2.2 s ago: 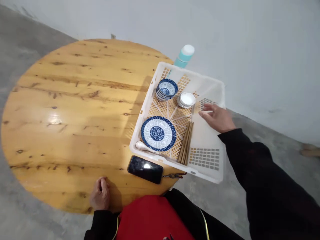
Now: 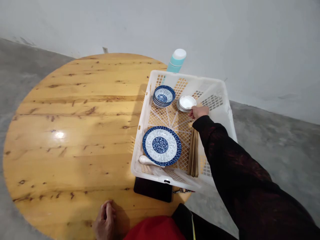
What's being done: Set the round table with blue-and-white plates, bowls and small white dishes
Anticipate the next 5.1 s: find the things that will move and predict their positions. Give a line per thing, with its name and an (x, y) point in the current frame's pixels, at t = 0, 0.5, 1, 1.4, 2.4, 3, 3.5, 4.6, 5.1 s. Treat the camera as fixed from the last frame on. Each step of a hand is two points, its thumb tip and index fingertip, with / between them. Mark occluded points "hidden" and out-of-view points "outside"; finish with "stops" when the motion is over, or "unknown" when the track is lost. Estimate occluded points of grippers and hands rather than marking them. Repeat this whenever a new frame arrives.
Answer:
left hand: (109, 204)/(111, 202) (110, 204)/(111, 203) (110, 203)/(111, 203) (109, 203)/(111, 203) (110, 202)/(112, 203) (111, 203)/(113, 204) (108, 173)/(113, 162) unknown

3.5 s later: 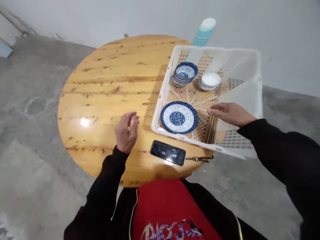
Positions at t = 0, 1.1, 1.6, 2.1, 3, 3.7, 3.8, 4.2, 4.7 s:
blue-and-white plate: (178, 118) (177, 118) (177, 118) (218, 94) (133, 224) (94, 209) (94, 196) (95, 163) (99, 149)
right hand: (208, 111)/(210, 112) (181, 116)/(185, 117) (182, 118)/(182, 116) unknown

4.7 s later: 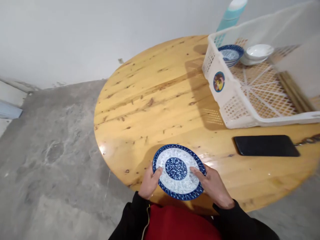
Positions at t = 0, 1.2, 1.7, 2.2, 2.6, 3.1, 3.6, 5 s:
blue-and-white plate: (178, 171) (152, 108) (153, 105) (153, 106) (153, 104) (153, 104) (178, 149) (175, 154)
left hand: (162, 167)/(162, 161) (141, 107)/(142, 107) unknown

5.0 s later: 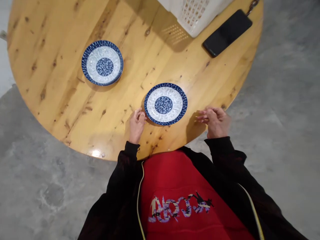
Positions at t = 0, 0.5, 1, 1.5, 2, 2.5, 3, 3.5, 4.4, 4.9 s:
left hand: (144, 112)/(144, 109) (150, 114)/(151, 114) (150, 112)/(147, 118) (141, 126)/(142, 127) (141, 165)/(138, 159) unknown
right hand: (205, 108)/(206, 110) (176, 112)/(179, 115) (177, 120)/(175, 120) (187, 142)/(182, 139) (191, 153)/(187, 148) (182, 167)/(179, 164) (154, 173)/(154, 171) (139, 173)/(140, 170) (161, 115)/(161, 120) (160, 115)/(161, 118)

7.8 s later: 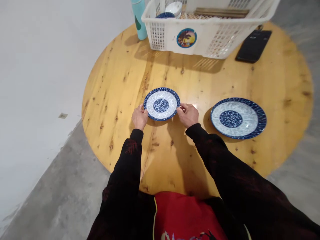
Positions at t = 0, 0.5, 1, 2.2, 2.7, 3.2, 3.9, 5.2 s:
blue-and-white plate: (162, 105) (165, 105) (155, 151) (154, 147) stops
left hand: (146, 110)/(145, 106) (148, 111)/(142, 103) (140, 152)/(137, 142) (140, 146)/(139, 137) (140, 147)/(140, 140) unknown
right hand: (177, 109)/(176, 107) (180, 117)/(183, 114) (166, 164)/(169, 161) (164, 159)/(167, 157) (165, 155)/(166, 156) (164, 157)/(166, 157) (169, 187)/(169, 185) (160, 189)/(160, 187)

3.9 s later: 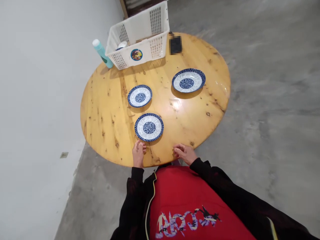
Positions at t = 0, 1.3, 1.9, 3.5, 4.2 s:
left hand: (142, 142)/(141, 141) (144, 137)/(143, 138) (142, 135)/(141, 138) (127, 144)/(130, 146) (128, 142)/(129, 145)
right hand: (173, 149)/(174, 149) (169, 158)/(169, 158) (163, 152)/(165, 153) (184, 98)/(183, 100) (186, 91)/(185, 90)

